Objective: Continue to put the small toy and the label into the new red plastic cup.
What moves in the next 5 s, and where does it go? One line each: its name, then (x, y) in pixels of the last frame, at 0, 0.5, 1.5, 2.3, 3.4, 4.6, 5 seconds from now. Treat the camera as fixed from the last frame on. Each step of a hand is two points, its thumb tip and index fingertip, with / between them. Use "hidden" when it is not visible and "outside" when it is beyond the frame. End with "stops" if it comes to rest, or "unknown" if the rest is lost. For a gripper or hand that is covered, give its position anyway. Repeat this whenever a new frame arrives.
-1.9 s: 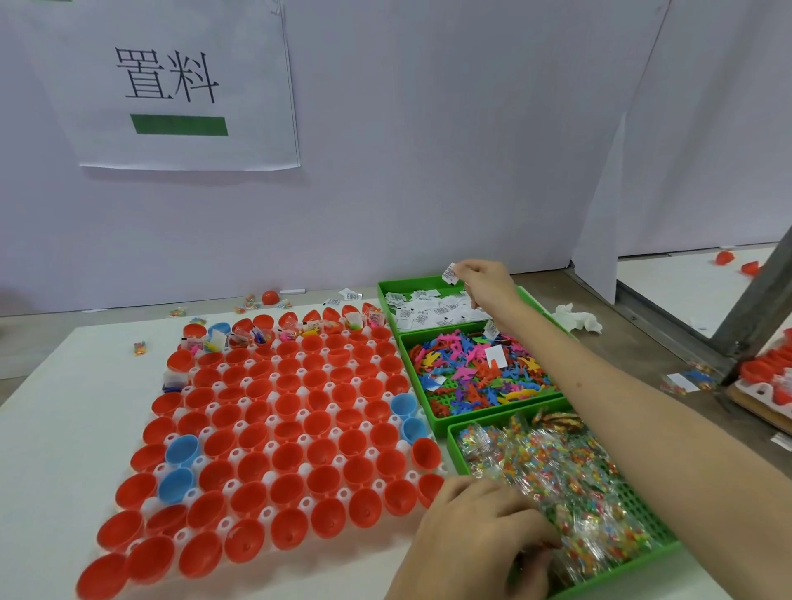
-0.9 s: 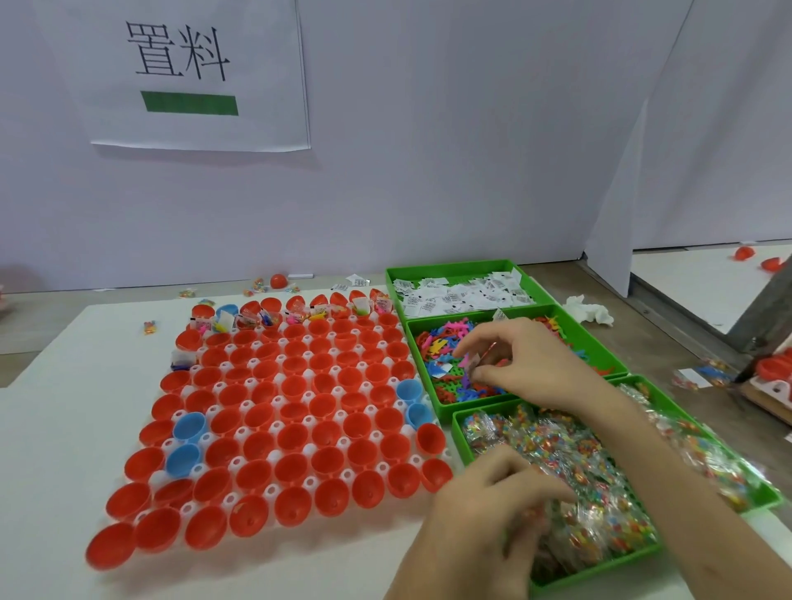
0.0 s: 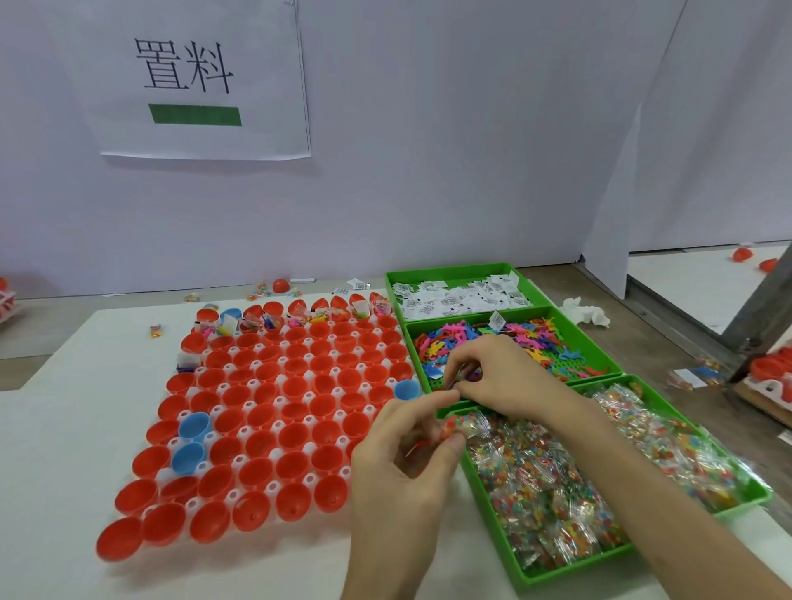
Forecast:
white barcode label: hidden hidden (424, 402) (433, 369) (411, 383) (383, 442) (382, 452)
clear packet of colorful pieces: (464, 426) (440, 415) (407, 397) (406, 403) (384, 440) hidden hidden
left hand: (460, 436)/(470, 398) (463, 423)/(463, 400) (404, 399)/(409, 370) (426, 412)/(412, 370) (372, 390)/(392, 372) (374, 407)/(383, 365) unknown
right hand: (450, 387)/(443, 391) (451, 380)/(446, 383) (416, 401)/(421, 383) (433, 363)/(442, 350) (409, 405)/(409, 364) (375, 427)/(378, 402) (377, 442)/(360, 423)

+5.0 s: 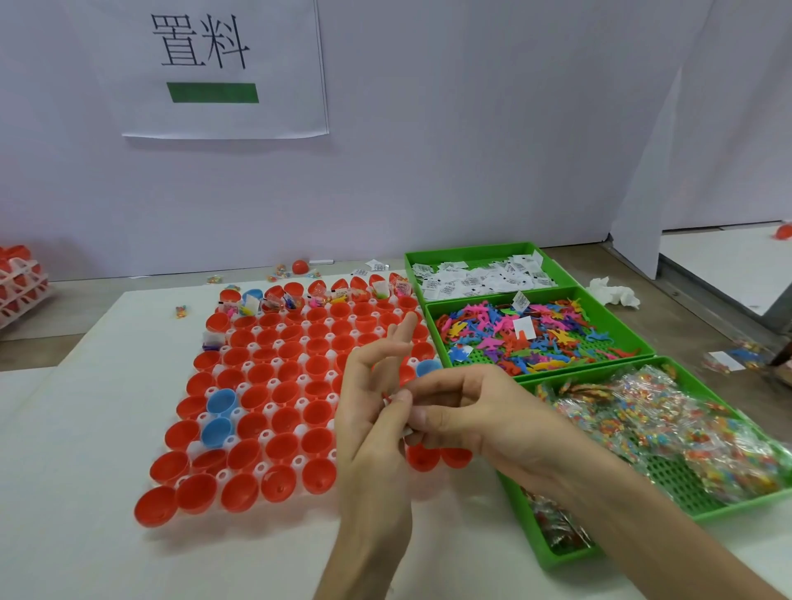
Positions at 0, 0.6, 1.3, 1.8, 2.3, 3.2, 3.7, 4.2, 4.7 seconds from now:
white barcode label: (407, 428) (420, 358) (434, 364) (418, 350) hidden hidden (238, 336) stops
clear packet of colorful pieces: hidden (418, 361) (431, 365) (417, 347) hidden hidden (238, 336) stops
right hand: (403, 418)/(385, 400) (420, 374)/(420, 350) (441, 377)/(439, 370) (420, 343)/(416, 335) unknown

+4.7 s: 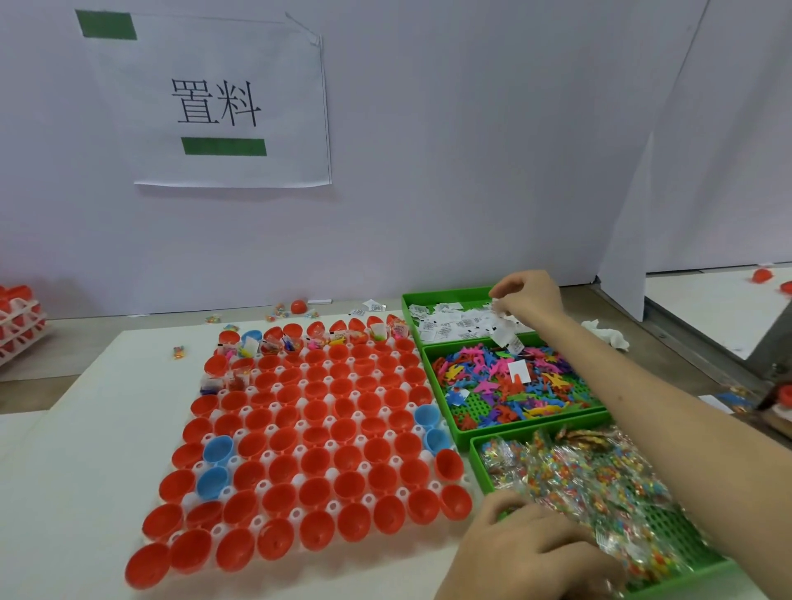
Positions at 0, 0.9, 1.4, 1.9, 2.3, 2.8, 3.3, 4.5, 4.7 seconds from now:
white barcode label: (499, 307) (504, 377) (489, 396) (468, 396) hidden hidden hidden (419, 419) (423, 428)
clear packet with small orange toy: hidden hidden hidden (441, 423) (419, 418) (406, 409) (397, 411) (405, 410) (404, 419)
left hand: outside (488, 458)/(492, 458) (474, 448)/(481, 446) (449, 432)/(439, 414) (410, 423)/(403, 392) (399, 421)/(386, 394) (402, 420)/(383, 413) (398, 418)/(401, 389) (412, 423)/(401, 390)
right hand: (498, 308)/(489, 296) (502, 374)/(507, 376) (487, 392)/(472, 392) (466, 394)/(470, 396) (432, 419)/(438, 420) (414, 406)/(424, 416) (403, 420)/(415, 421) (415, 421)/(412, 393) (415, 434)/(416, 404)

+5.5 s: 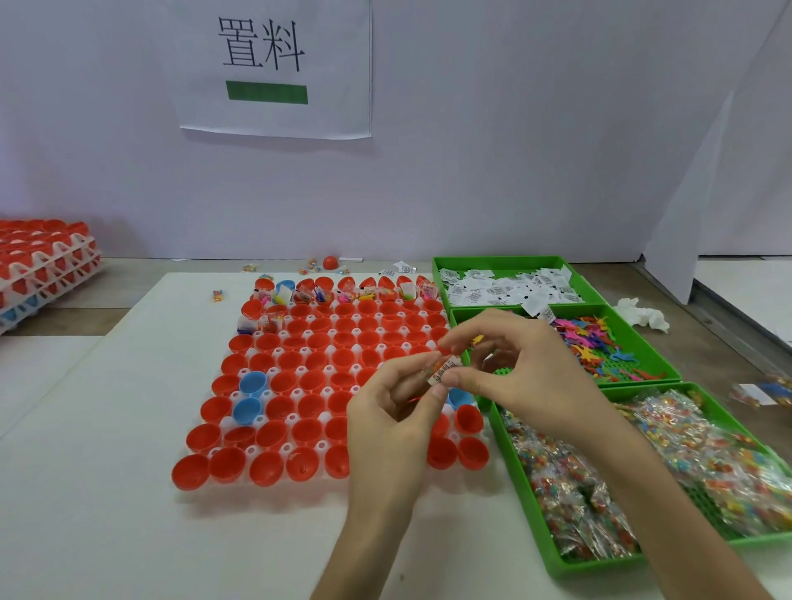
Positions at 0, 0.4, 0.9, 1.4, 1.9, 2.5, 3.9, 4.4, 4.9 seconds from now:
left hand: (449, 383)/(443, 354) (437, 378)/(434, 361) (439, 380)/(436, 357) (435, 376)/(431, 353) (433, 367)/(435, 350) (447, 374)/(440, 357) unknown
right hand: (440, 374)/(440, 348) (439, 374)/(445, 363) (439, 378)/(436, 352) (436, 379)/(433, 343) (438, 371)/(438, 334) (440, 375)/(440, 337) unknown

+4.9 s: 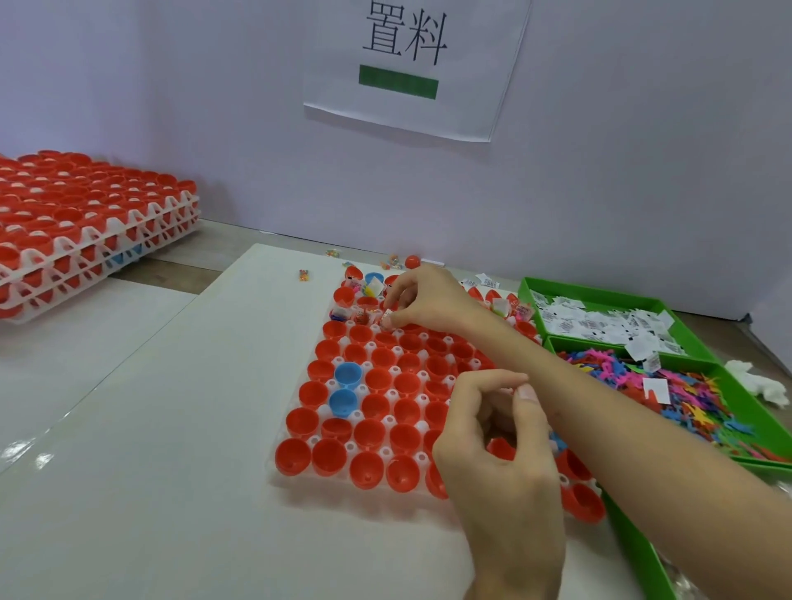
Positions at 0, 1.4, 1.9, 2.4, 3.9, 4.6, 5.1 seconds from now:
white barcode label: hidden hidden (621, 311) (594, 388) (622, 408) (612, 426) (606, 425)
small blue plastic toy: hidden hidden hidden (582, 397) (594, 412) (603, 417) (589, 418)
clear packet of colorful pieces: hidden hidden outside hidden (602, 428) (602, 409) (589, 407)

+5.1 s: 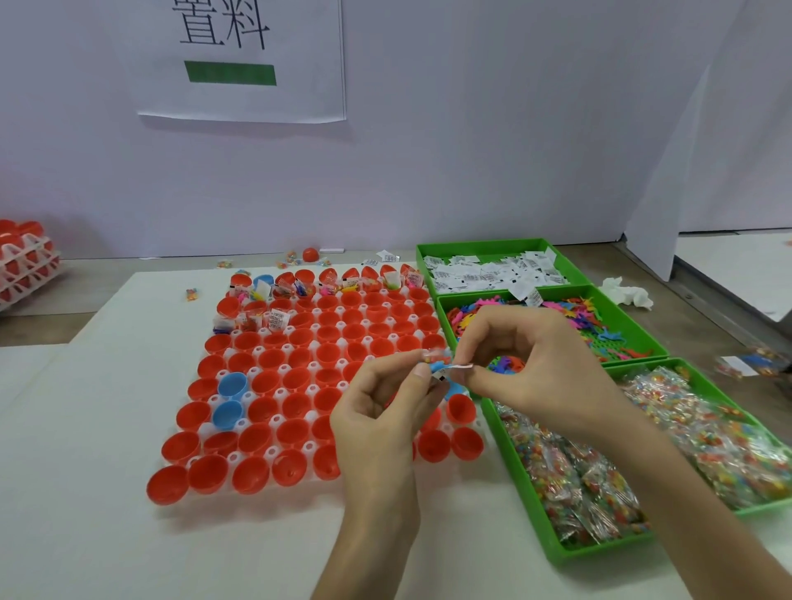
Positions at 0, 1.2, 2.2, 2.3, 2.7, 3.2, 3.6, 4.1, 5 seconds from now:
white barcode label: (453, 370) (440, 372) (443, 352) (446, 352) (449, 349) (436, 352) (389, 333) (297, 298) (302, 314)
small blue plastic toy: (438, 367) (439, 365) hidden hidden hidden (439, 342) (390, 331) (294, 294) hidden
clear packet of colorful pieces: (437, 358) (434, 355) hidden hidden hidden hidden hidden (296, 297) (300, 313)
left hand: (426, 369)/(431, 359) (416, 367)/(423, 360) (424, 359)/(427, 340) (425, 362)/(427, 340) (442, 363)/(430, 326) (420, 363)/(420, 341) (373, 345)/(372, 325) (356, 355)/(364, 345) (355, 358)/(366, 351)
right hand: (449, 370)/(460, 365) (432, 387)/(461, 382) (433, 360)/(446, 351) (437, 362)/(454, 353) (445, 359)/(460, 351) (421, 359)/(421, 333) (372, 344)/(380, 331) (290, 300)/(305, 298) (295, 321)/(295, 314)

